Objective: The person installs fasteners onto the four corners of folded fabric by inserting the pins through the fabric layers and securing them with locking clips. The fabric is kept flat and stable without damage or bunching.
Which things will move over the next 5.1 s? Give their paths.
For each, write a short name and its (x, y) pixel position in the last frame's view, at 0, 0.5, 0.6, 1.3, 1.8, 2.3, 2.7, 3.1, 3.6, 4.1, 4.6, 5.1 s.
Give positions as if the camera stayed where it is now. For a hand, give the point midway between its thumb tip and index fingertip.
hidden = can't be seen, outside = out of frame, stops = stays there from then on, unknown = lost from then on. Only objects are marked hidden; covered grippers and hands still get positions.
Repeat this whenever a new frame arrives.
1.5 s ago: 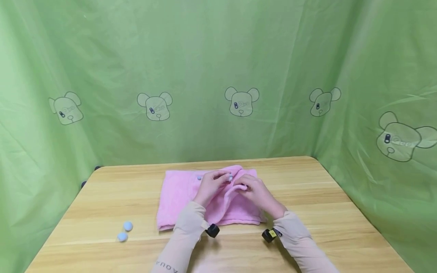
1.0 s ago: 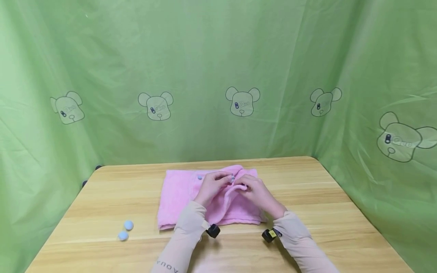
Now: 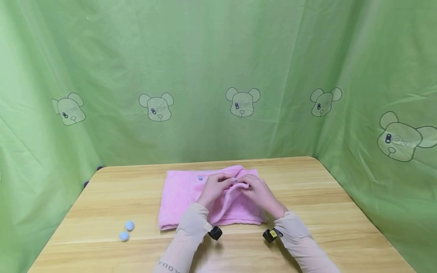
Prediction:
blue-headed fastener pin: hidden hidden hidden hidden (228, 179) (209, 174) stops
left hand: (245, 177) (242, 173) (242, 176) (247, 186) (233, 175) (213, 172) (210, 176) (207, 170) (229, 170) (259, 206) (262, 217) (263, 209)
right hand: (247, 185) (247, 183) (247, 183) (246, 186) (263, 178) (286, 203) (289, 214) (290, 216) (293, 217) (293, 217) (293, 217) (293, 213)

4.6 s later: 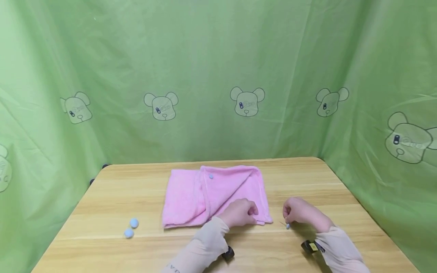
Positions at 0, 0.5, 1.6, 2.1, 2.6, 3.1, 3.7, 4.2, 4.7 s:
blue-headed fastener pin: hidden hidden (251, 189) (245, 186) (244, 183) (244, 184) hidden hidden hidden
left hand: (266, 217) (267, 209) (246, 178) (246, 178) (249, 178) (252, 180) (251, 182) (206, 188) (161, 211)
right hand: (297, 218) (297, 214) (260, 187) (255, 184) (256, 181) (257, 175) (255, 181) stops

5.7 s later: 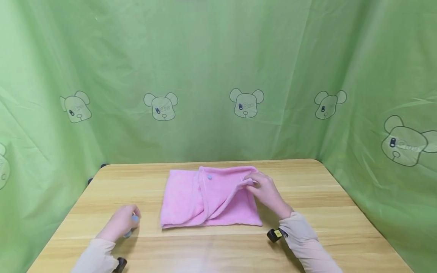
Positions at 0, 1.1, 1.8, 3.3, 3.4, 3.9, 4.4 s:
blue round locking cap: (135, 219) (186, 183) (219, 171) (238, 179) stops
left hand: (151, 219) (200, 183) (233, 170) (250, 175) (250, 175) (251, 178) (249, 174)

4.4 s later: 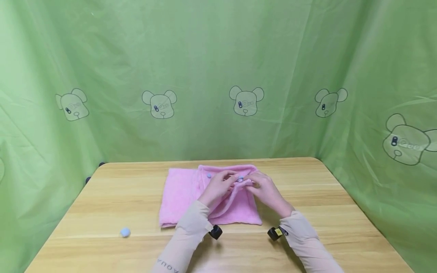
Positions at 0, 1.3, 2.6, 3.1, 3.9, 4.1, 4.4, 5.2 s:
blue-headed fastener pin: hidden (241, 186) (216, 174) stops
blue-headed fastener pin: hidden hidden (285, 226) (285, 225) (282, 224) (282, 224) (279, 216) (249, 196)
left hand: (248, 173) (247, 185) (220, 174) (234, 176) (257, 221) (257, 220) (257, 211) (243, 186)
right hand: (252, 183) (253, 185) (294, 218) (293, 224) (292, 225) (290, 224) (287, 215) (258, 195)

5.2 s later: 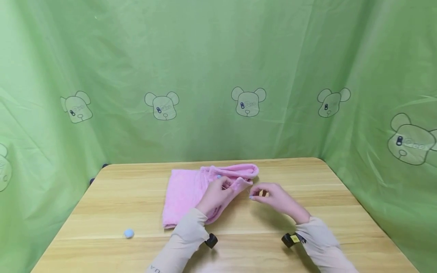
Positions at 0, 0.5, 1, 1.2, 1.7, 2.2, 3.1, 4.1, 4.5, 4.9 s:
blue-headed fastener pin: (251, 197) (241, 195) (239, 193) (237, 193) (237, 193) (238, 194) hidden hidden hidden hidden
left hand: (246, 186) (245, 185) (247, 185) (246, 186) (248, 187) (247, 189) (249, 192) (169, 210) (148, 229) (147, 231)
right hand: (260, 196) (251, 194) (249, 191) (249, 187) (248, 188) (249, 191) stops

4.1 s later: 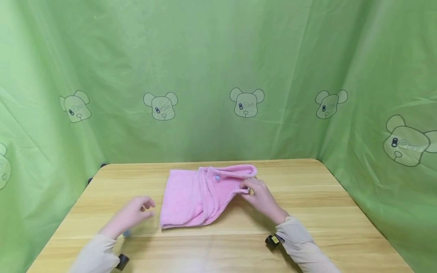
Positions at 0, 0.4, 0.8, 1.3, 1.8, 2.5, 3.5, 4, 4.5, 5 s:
blue round locking cap: (126, 233) (126, 233) (128, 231) (138, 218) (171, 194) (211, 178) (230, 182) (233, 182) (235, 182) (237, 185)
left hand: (167, 210) (146, 229) (145, 231) (155, 217) (186, 193) (225, 178) (243, 176) (246, 176) (247, 179) (249, 182)

